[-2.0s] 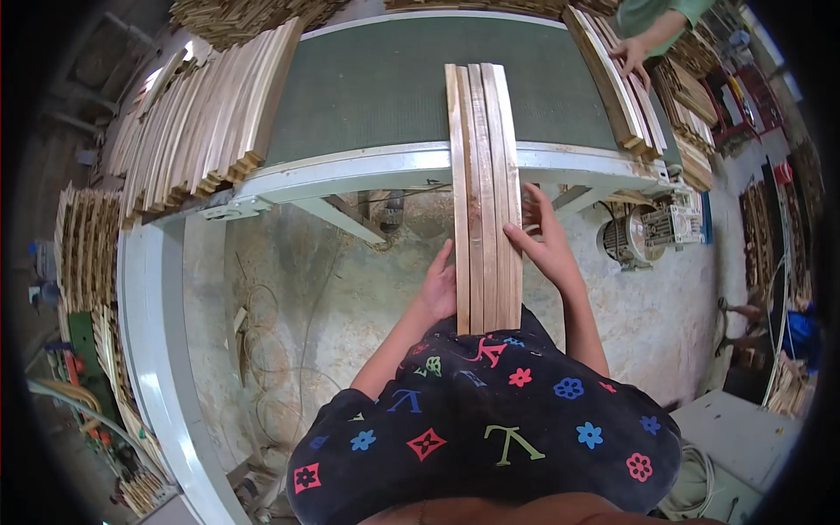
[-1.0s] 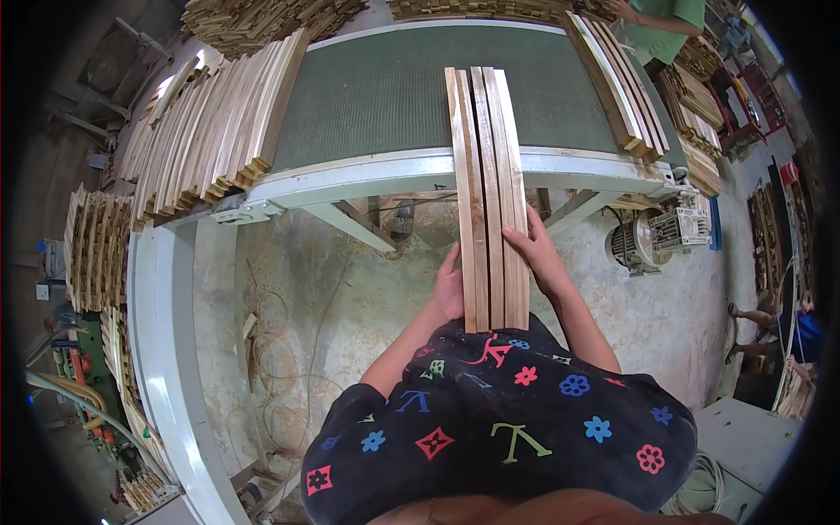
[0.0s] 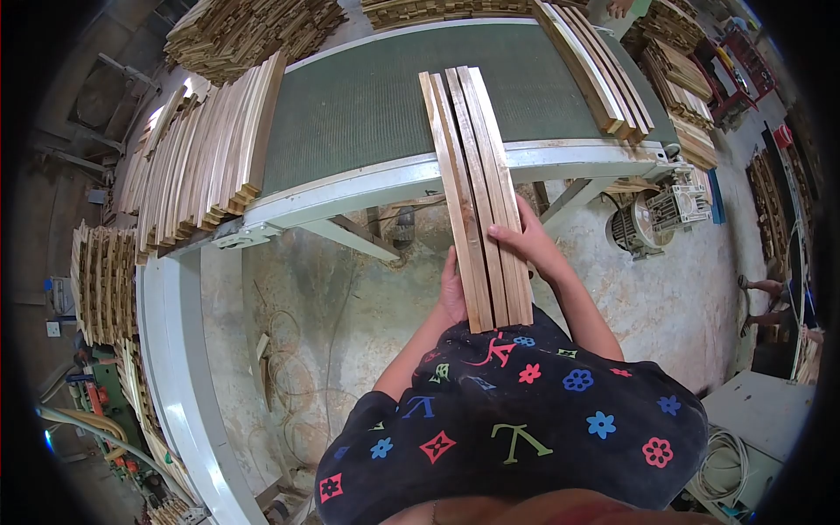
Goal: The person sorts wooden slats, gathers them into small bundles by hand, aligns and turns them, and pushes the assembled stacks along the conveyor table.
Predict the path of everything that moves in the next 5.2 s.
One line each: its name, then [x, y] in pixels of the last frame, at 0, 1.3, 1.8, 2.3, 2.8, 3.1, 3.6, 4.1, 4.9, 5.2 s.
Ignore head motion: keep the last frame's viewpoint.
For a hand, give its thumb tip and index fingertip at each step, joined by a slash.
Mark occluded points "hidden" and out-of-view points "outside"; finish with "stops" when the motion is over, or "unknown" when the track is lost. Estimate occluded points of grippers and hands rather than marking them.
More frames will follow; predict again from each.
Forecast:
bundle of wooden slats: [479, 197] [459, 179] [460, 170] [458, 185] [456, 191] [461, 193] [466, 179] [284, 120] [263, 121] [263, 121]
bundle of wooden slats with a white strip: [598, 68] [598, 68] [598, 68] [598, 68] [598, 68] [598, 68] [598, 68] [598, 68] [563, 64] [557, 70]
left hand: [449, 246]/[495, 242] [408, 198]/[462, 184] [395, 183]/[456, 166] [415, 213]/[480, 199] [427, 241]/[493, 237] [432, 244]/[497, 240] [454, 238]/[500, 231] [355, 326]/[375, 296] [389, 346]/[395, 349] [409, 303]/[410, 306]
right hand: [492, 228]/[501, 193] [550, 216]/[509, 167] [559, 278]/[558, 156] [507, 306]/[492, 314] unknown

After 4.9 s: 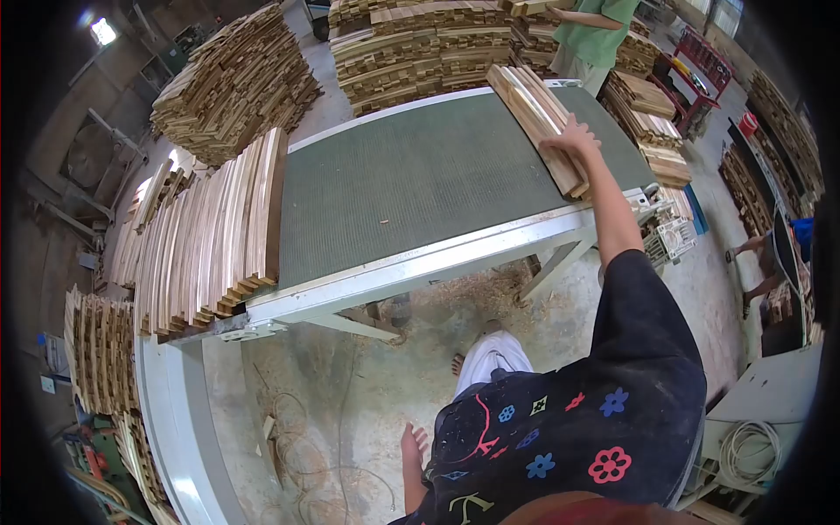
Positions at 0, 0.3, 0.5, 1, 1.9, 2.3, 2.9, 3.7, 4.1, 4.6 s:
bundle of wooden slats with a white strip: [542, 129] [538, 137] [504, 200] [407, 310] [422, 307] [408, 305] [407, 295] [261, 213] [256, 219] [256, 219]
bundle of wooden slats with a reddish strip: hidden hidden hidden [575, 133] [575, 133] [575, 133] [575, 133] [575, 133] [575, 133] [554, 149]
left hand: [407, 424]/[412, 426] [423, 382]/[422, 384] [445, 327]/[467, 323] [368, 328]/[407, 299] [408, 358]/[443, 335] [407, 357]/[459, 332] [396, 334]/[437, 307] [364, 435]/[382, 411] [424, 453]/[433, 454] [397, 381]/[402, 378]
right hand: [544, 146]/[573, 114] [540, 159]/[566, 130] [526, 258]/[545, 199] [433, 330]/[435, 302] [447, 303]/[442, 281] [502, 246]/[479, 229] [414, 254]/[401, 237] [256, 229]/[271, 187] [504, 135]/[522, 111] [566, 178]/[595, 155]

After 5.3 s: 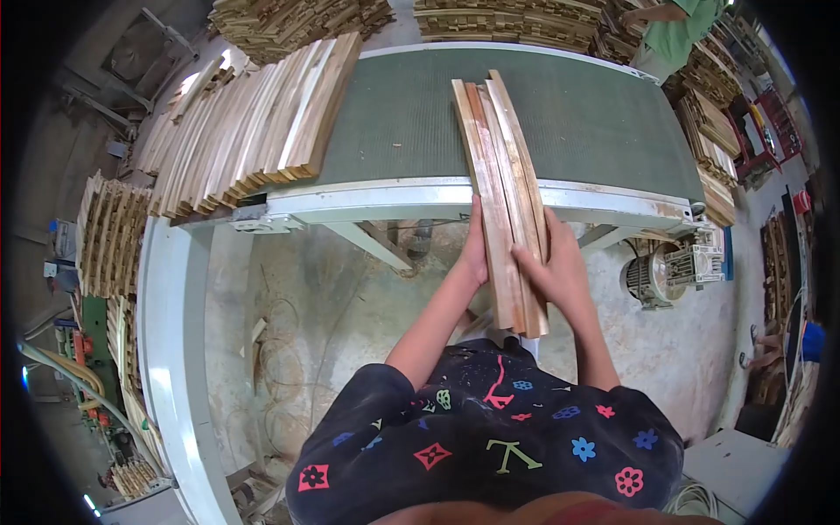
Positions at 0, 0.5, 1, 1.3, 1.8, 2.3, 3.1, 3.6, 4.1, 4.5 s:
bundle of wooden slats with a reddish strip: [505, 199] [494, 226] [494, 224] [492, 225] [493, 219] [491, 220] [494, 215] [494, 217] [497, 221] [501, 226]
left hand: [470, 196]/[520, 200] [462, 239]/[503, 240] [460, 271]/[492, 272] [492, 269]/[477, 247] [502, 269]/[481, 237] [465, 260]/[488, 252] [503, 266]/[493, 242] [494, 277]/[494, 263] [468, 280]/[496, 281] [472, 260]/[503, 265]
right hand: [518, 250]/[552, 207] [511, 252]/[523, 222] [502, 246]/[516, 217] [500, 245]/[523, 216] [512, 240]/[522, 217] [527, 235]/[515, 225] [520, 235]/[519, 220] [513, 258]/[523, 233] [520, 263]/[524, 239] [523, 228]/[513, 221]

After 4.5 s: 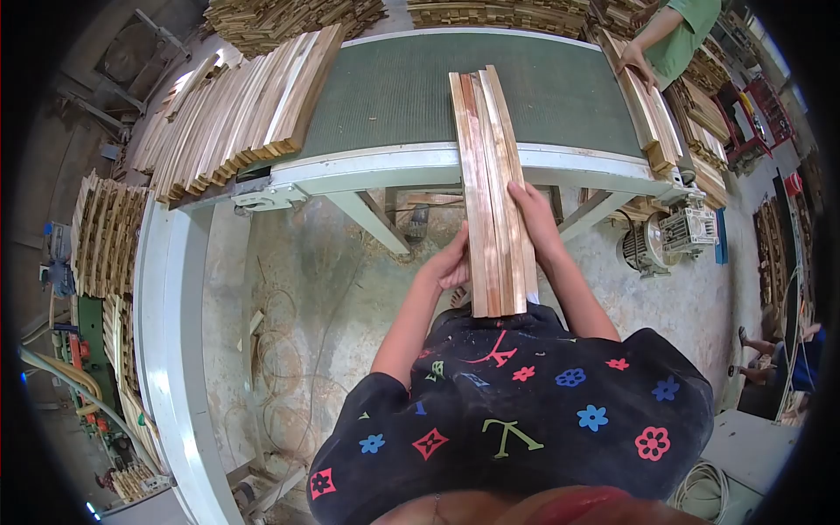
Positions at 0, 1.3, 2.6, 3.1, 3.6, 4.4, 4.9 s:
bundle of wooden slats with a reddish strip: [491, 190] [493, 168] [488, 179] [487, 180] [487, 182] [490, 183] [504, 168]
left hand: [462, 221]/[494, 229] [449, 187]/[524, 186] [460, 216]/[501, 209] [460, 221]/[498, 216] [453, 222]/[490, 228] [459, 212]/[495, 207] [461, 181]/[515, 175]
right hand: [512, 184]/[501, 181] [532, 277]/[534, 238] [515, 200]/[517, 192] [502, 195]/[505, 176] [507, 204]/[512, 184] [507, 194]/[511, 172] [534, 269]/[532, 253]

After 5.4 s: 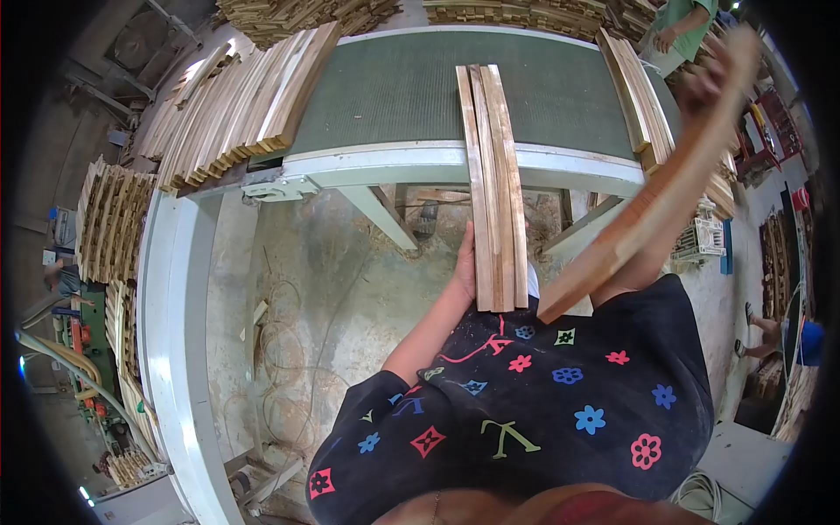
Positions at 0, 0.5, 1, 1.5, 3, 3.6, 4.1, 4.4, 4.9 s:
bundle of wooden slats with a reddish strip: [493, 184] [497, 184] [495, 184] [495, 177] [326, 50] [311, 68] stops
bundle of pale wooden slats with a knot: [640, 100] [640, 100] [640, 100] [640, 100] [640, 100] [619, 53] [683, 78] [692, 131] [641, 200]
left hand: [460, 218]/[516, 220] [469, 219]/[508, 218] [467, 222]/[506, 220] [470, 224]/[516, 227] [360, 241]/[374, 248] [413, 288]/[416, 295] [488, 256]/[495, 266] [582, 188]/[613, 212] [597, 196]/[632, 203]
right hand: [720, 68]/[699, 44] [523, 162]/[527, 149] [519, 201]/[521, 181] [483, 224]/[526, 172] [338, 63]/[344, 52] [618, 100]/[645, 80] [617, 99]/[646, 84] [625, 163]/[654, 132] [644, 201]/[642, 183]

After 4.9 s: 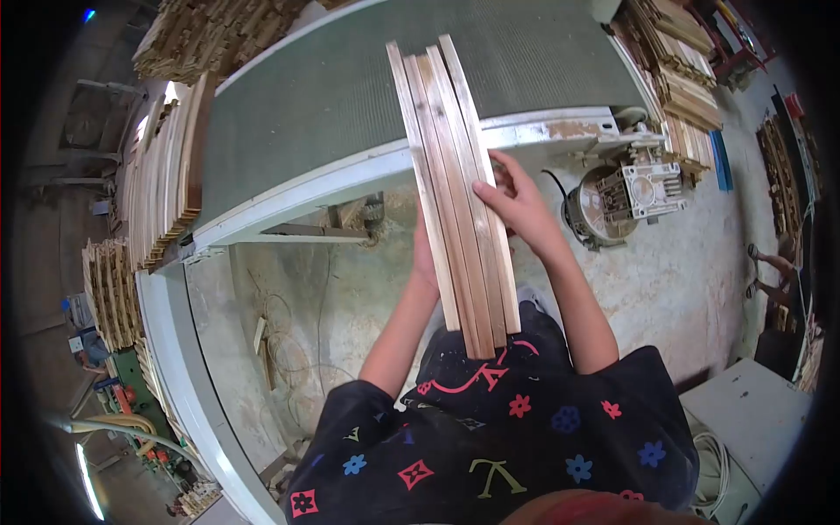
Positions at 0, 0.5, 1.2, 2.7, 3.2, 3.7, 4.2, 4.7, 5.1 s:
bundle of pale wooden slats with a knot: [455, 194] [461, 189] [463, 179] [462, 178] [465, 177] [465, 179] [464, 181] [453, 184] [445, 185]
left hand: [416, 197]/[476, 185] [426, 240]/[474, 228] [427, 232]/[478, 224] [426, 240]/[482, 231] [434, 237]/[487, 232] [429, 234]/[470, 229] [466, 251]/[452, 219] [456, 254]/[444, 225] [437, 255]/[431, 231]
right hand: [479, 185]/[489, 153] [491, 234]/[497, 196] [492, 217]/[497, 180] [489, 221]/[494, 179] [491, 224]/[489, 184] [480, 241]/[493, 188] [477, 218]/[489, 176] [470, 218]/[478, 177] [461, 237]/[466, 190]

